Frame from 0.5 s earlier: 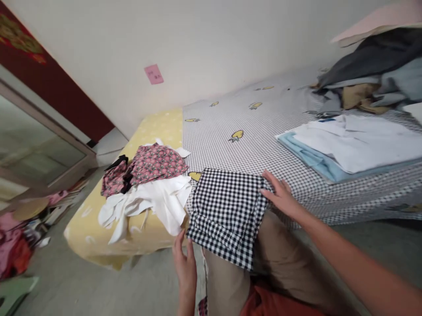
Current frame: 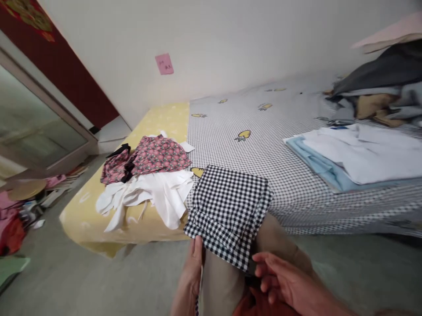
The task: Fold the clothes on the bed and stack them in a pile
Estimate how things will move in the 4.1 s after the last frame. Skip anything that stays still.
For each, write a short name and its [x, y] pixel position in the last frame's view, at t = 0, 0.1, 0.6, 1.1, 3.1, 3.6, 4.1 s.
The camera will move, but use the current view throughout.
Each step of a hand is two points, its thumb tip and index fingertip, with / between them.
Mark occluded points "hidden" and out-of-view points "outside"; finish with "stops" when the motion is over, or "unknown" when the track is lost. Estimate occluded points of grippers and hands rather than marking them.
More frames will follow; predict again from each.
black and white checkered garment: [229, 212] [226, 210] [223, 211] [224, 212] [242, 167] [263, 170] [260, 171]
left hand: [195, 234]/[199, 231] [196, 228]/[198, 227] [207, 217]/[196, 213] [203, 220]/[202, 221] unknown
right hand: [264, 258]/[255, 261] [264, 262]/[253, 262] [263, 262]/[248, 251] [262, 200]/[251, 197] [267, 155]/[269, 145] [290, 150]/[288, 137] [266, 163]/[265, 157]

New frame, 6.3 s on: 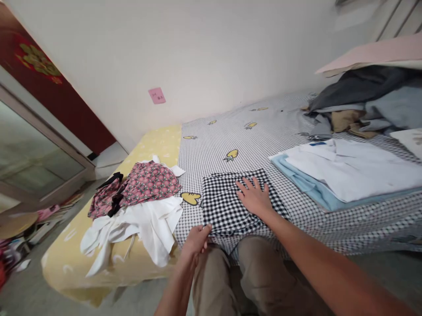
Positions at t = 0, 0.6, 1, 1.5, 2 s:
left hand: [209, 223]/[204, 237] [222, 190]/[217, 181] [221, 190]/[214, 182] [220, 190]/[213, 182] [206, 216]/[203, 204]
right hand: [237, 191]/[237, 181] [236, 190]/[236, 181] [242, 193]/[239, 183] [256, 192]/[254, 180] [259, 190]/[257, 180]

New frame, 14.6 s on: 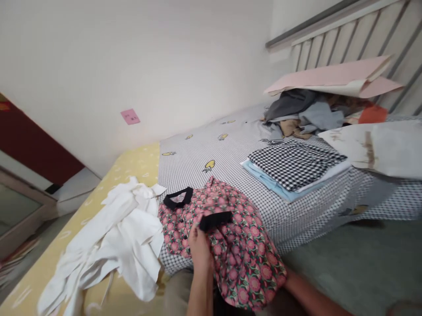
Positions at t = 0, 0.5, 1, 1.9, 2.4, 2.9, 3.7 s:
pink floral shirt with black trim: [228, 237] [223, 259] [220, 257] [211, 258] [204, 239] [198, 220] [195, 225]
left hand: [201, 225]/[207, 218] outside outside/[158, 315] outside/[170, 304] unknown

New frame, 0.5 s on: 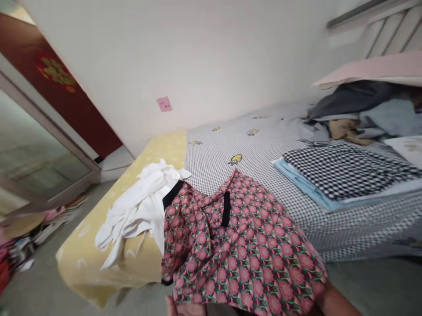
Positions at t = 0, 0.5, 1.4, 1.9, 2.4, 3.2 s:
pink floral shirt with black trim: [241, 246] [240, 243] [230, 241] [226, 223] [222, 205] [217, 209]
left hand: [176, 290]/[184, 278] [180, 285]/[181, 272] [185, 278]/[190, 268] unknown

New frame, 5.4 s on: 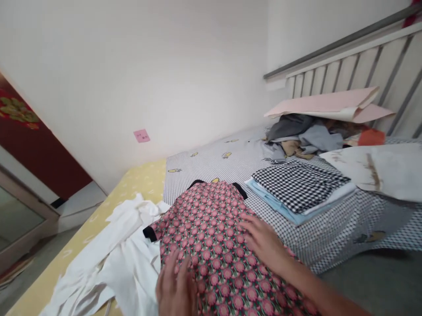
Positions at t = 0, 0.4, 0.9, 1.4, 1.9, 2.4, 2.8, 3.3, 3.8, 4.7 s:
pink floral shirt with black trim: [218, 250] [212, 221] [209, 219] [207, 222] [206, 209] [202, 222] [198, 249] stops
left hand: [187, 272]/[185, 259] [194, 240]/[192, 230] [189, 240]/[186, 227] stops
right hand: [247, 235]/[237, 227] [237, 199]/[238, 194] [249, 185]/[250, 180] [221, 213]/[218, 204] [222, 195]/[225, 187] [226, 202]/[227, 194] [230, 215]/[228, 205] [232, 216]/[228, 208] [232, 216]/[228, 208] [204, 229]/[201, 220]

